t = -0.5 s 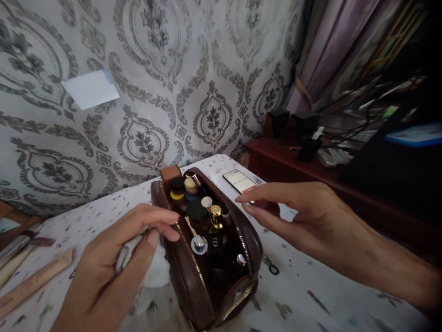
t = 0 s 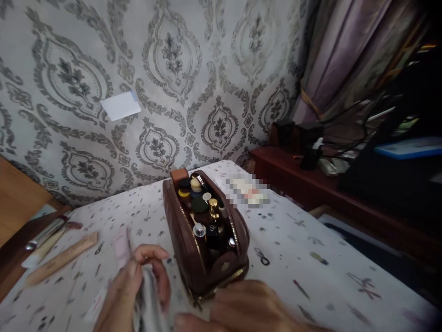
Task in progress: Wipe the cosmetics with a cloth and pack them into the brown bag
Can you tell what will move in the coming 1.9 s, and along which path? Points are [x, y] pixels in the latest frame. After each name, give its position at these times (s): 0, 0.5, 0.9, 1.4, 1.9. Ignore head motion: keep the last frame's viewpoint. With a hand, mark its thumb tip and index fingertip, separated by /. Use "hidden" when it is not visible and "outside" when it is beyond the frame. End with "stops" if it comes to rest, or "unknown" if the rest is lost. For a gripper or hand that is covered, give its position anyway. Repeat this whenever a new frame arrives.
white wiping cloth: [146, 302] outside outside hidden hidden
left hand: [138, 249]/[161, 259] outside outside outside outside

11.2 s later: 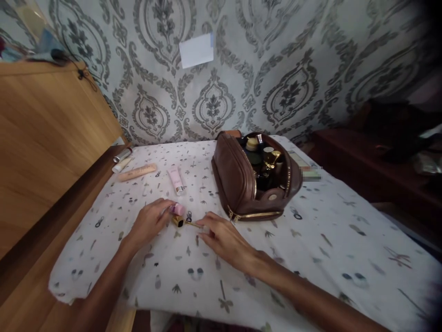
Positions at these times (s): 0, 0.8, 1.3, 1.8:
white wiping cloth: hidden hidden [181, 242] [177, 221]
small gold cosmetic container: [178, 221] [185, 229] [190, 224] [191, 212]
thin gold applicator stick: [194, 224] [188, 237] [197, 230] [205, 220]
left hand: [169, 208]/[177, 208] [186, 210]/[181, 226] [192, 214]/[191, 221] [197, 215]/[196, 215]
right hand: [202, 233]/[193, 228] [191, 243]/[187, 245] [199, 237]/[203, 239] [205, 224]/[203, 227]

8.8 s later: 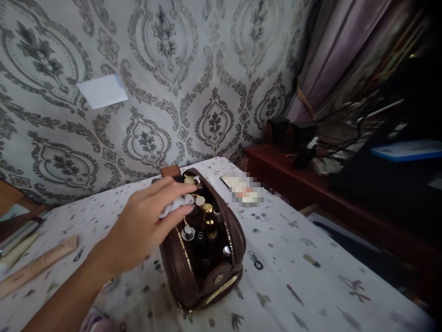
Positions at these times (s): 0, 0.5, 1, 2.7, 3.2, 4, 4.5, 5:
white wiping cloth: [177, 205] [134, 250] [93, 305] hidden hidden outside outside hidden
silver bottle with red band: [19, 237] [19, 237] [19, 237] [19, 237] [20, 233] [31, 252] [101, 292] [89, 330]
left hand: [189, 205]/[197, 190] [154, 235]/[155, 229] [103, 270]/[103, 280] outside [3, 250]/outside outside outside unknown

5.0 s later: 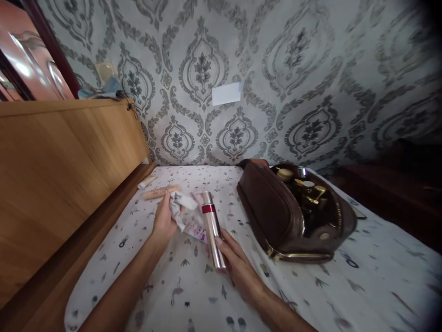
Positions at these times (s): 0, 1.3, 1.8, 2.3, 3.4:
white wiping cloth: hidden [209, 236] [208, 242] [205, 247] hidden
silver bottle with red band: [213, 231] [216, 237] [214, 237] [212, 241] [217, 234]
right hand: [215, 235]/[207, 233] [218, 255]/[214, 240] [213, 256]/[215, 242] [218, 252]/[210, 247] [226, 251]/[220, 229]

